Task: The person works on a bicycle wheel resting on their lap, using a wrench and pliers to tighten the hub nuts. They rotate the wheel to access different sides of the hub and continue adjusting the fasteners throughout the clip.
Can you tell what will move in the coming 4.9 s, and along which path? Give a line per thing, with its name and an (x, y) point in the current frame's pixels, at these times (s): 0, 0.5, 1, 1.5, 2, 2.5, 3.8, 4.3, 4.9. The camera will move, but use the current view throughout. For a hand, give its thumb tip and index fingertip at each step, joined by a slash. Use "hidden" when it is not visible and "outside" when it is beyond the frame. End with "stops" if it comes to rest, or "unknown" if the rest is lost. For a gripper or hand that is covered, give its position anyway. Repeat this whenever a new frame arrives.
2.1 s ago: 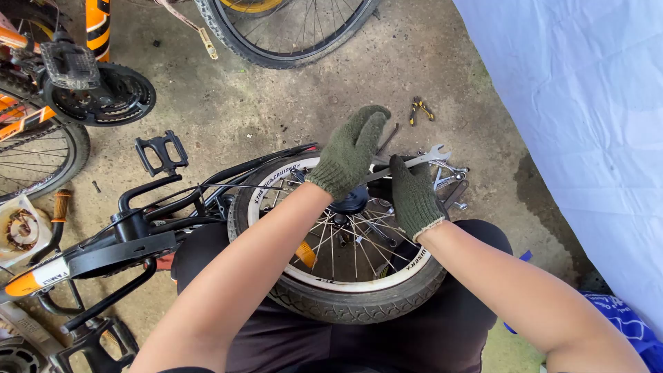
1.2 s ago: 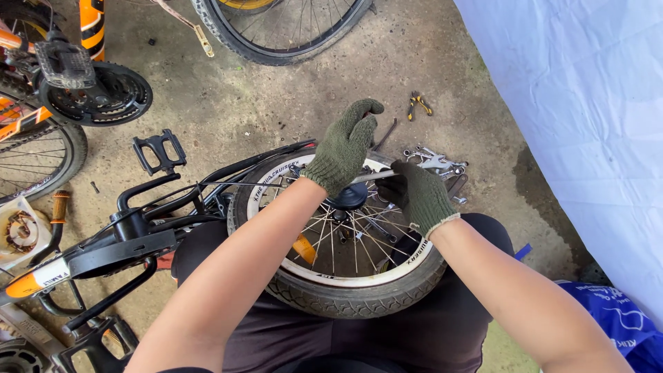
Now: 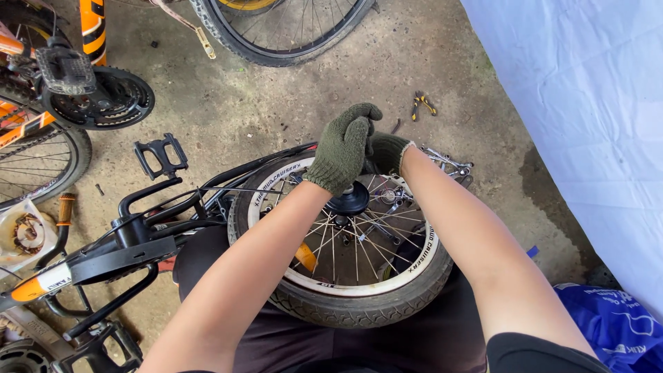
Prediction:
large silver combination wrench: (355, 161) (333, 155) (314, 163) hidden hidden hidden (324, 168) (311, 172) (305, 192)
red-handled pliers: hidden hidden hidden (360, 143) (359, 154) (351, 173) (368, 144) (366, 143) (363, 144)
left hand: (362, 122)/(380, 116) (365, 127)/(381, 120) (367, 126)/(387, 121) (359, 118)/(374, 113) (374, 120)/(377, 107) (390, 130)/(380, 91) (311, 158)/(309, 151) (315, 177)/(297, 167) (300, 189)/(297, 188)
right hand: (356, 173)/(369, 171) (377, 179)/(380, 174) (358, 175)/(352, 166) (343, 193)/(344, 148) (331, 181)/(349, 125) (340, 167)/(355, 127) (352, 155)/(362, 134) (351, 153)/(363, 135) (350, 149)/(359, 131)

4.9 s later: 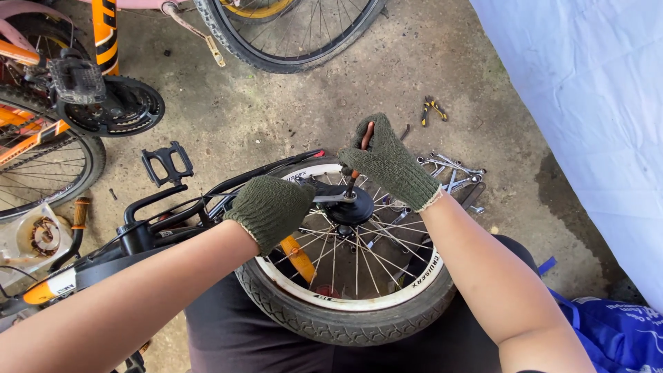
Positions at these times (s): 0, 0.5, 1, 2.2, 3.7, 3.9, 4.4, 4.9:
large silver combination wrench: (306, 200) (310, 212) (315, 217) (320, 221) (369, 247) (367, 249) (373, 244) (399, 221)
red-handled pliers: (363, 153) (364, 151) (364, 152) (361, 153) (352, 160) (353, 160) (375, 167) (385, 189)
left hand: (300, 197)/(298, 195) (323, 226)/(306, 217) (322, 227)/(324, 218) (322, 229)/(330, 227) (378, 295)/(391, 275) (377, 274)/(381, 260) (340, 198)/(354, 169) (353, 192)/(365, 182)
right hand: (349, 158)/(359, 140) (343, 157)/(365, 143) (339, 154)/(366, 139) (351, 142)/(363, 125) (342, 151)/(360, 139) (340, 149)/(361, 138) (360, 185)/(381, 155) (383, 215)/(386, 176)

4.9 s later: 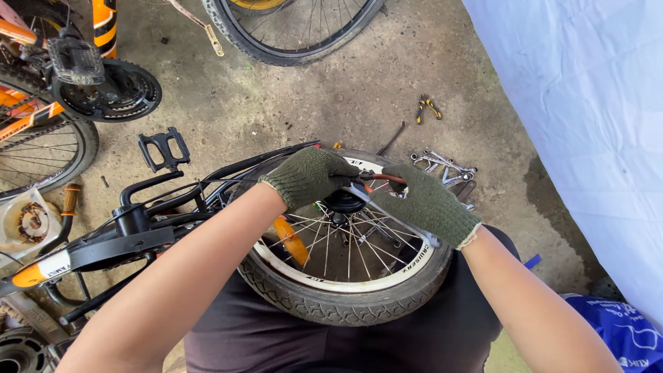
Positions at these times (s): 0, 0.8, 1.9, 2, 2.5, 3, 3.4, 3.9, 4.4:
large silver combination wrench: (392, 212) (385, 204) (384, 171) (381, 170) (372, 164) (341, 183) (356, 171) (375, 184) (379, 183)
red-handled pliers: (379, 180) (372, 186) (388, 159) (386, 152) (369, 146) (345, 144) (318, 157) (322, 161) (320, 170)
left hand: (348, 182)/(359, 173) (344, 184)/(354, 177) (415, 196)/(406, 128) (403, 177)/(404, 123) (389, 140)/(394, 125) (348, 139)/(355, 109) (329, 152)/(311, 126) (319, 153)/(308, 130) (320, 165)/(320, 138)
right hand: (376, 205)/(381, 168) (366, 208)/(370, 180) (380, 203)/(386, 144) (371, 184)/(389, 128) (377, 163)/(369, 143) (339, 154)/(330, 160) (359, 178)/(361, 172) (376, 187)/(379, 178) (374, 183)/(373, 179)

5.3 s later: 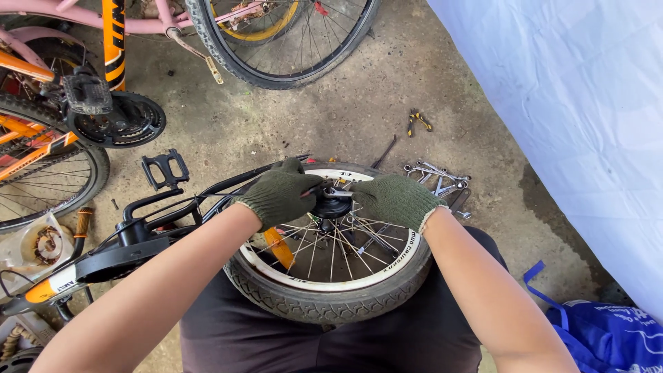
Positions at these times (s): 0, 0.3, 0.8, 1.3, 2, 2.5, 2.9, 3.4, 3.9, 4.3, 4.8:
large silver combination wrench: (363, 195) (363, 193) (365, 195) (365, 195) (367, 198) (370, 197) (382, 198) (377, 187) stops
red-handled pliers: (308, 191) (310, 190) (310, 188) (311, 192) (314, 194) (311, 195) (313, 193) (313, 193) (313, 196) (317, 199) (317, 203)
left hand: (317, 198)/(322, 181) (315, 198)/(324, 178) (316, 186)/(316, 166) (320, 199)/(305, 195) (321, 199)/(305, 196) (320, 197)/(302, 195) (318, 197)/(305, 191) (318, 196)/(307, 190) (321, 203)/(310, 195) (330, 207)/(314, 172) (310, 218)/(304, 185)
right hand: (357, 194)/(363, 196) (359, 192)/(368, 197) (356, 195)/(364, 192) (355, 197)/(359, 170) (370, 202)/(356, 194) (364, 200)/(353, 192) (404, 207)/(399, 191) (389, 188)/(393, 177) (393, 193)/(396, 182) (397, 195)/(401, 188) (390, 198)/(400, 187)

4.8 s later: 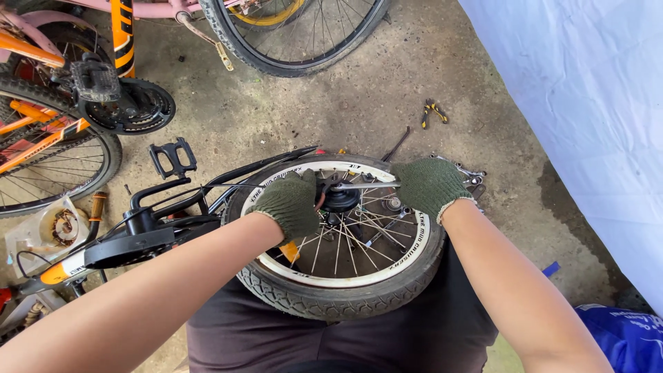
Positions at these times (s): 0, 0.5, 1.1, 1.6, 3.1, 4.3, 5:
large silver combination wrench: (385, 184) (386, 183) (380, 177) (374, 169) (370, 167) (376, 188) (355, 204)
left hand: (314, 211)/(308, 177) (323, 195)/(315, 189) (322, 196)/(313, 191) (321, 196)/(313, 189) (325, 201)/(314, 200) (325, 211)/(314, 199) (331, 210)/(313, 190)
right hand: (396, 193)/(407, 181) (394, 191)/(404, 176) (396, 176)/(397, 167) (385, 164)/(386, 124) (374, 163)/(368, 172) (375, 196)/(367, 180) (364, 215)/(372, 197)

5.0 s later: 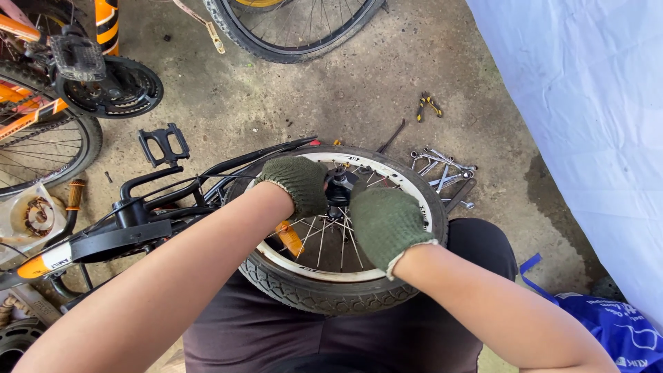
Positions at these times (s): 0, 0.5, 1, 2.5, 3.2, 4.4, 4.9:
large silver combination wrench: (357, 195) (373, 184) (378, 182) (386, 181) (385, 179) (381, 172) (381, 172)
red-handled pliers: (326, 182) (324, 182) (322, 183) (327, 188) (324, 185) (323, 178) (313, 171)
left hand: (331, 201)/(311, 181) (323, 202)/(311, 182) (316, 201)/(307, 188) (325, 204)/(310, 182) (315, 199)/(311, 191) (325, 203)/(310, 182) (311, 179)/(318, 157)
right hand: (367, 206)/(374, 188) (374, 192)/(364, 180) (375, 187)/(360, 177) (392, 171)/(413, 183) (394, 158)/(410, 173) (386, 146)/(401, 163) (389, 154)/(403, 167)

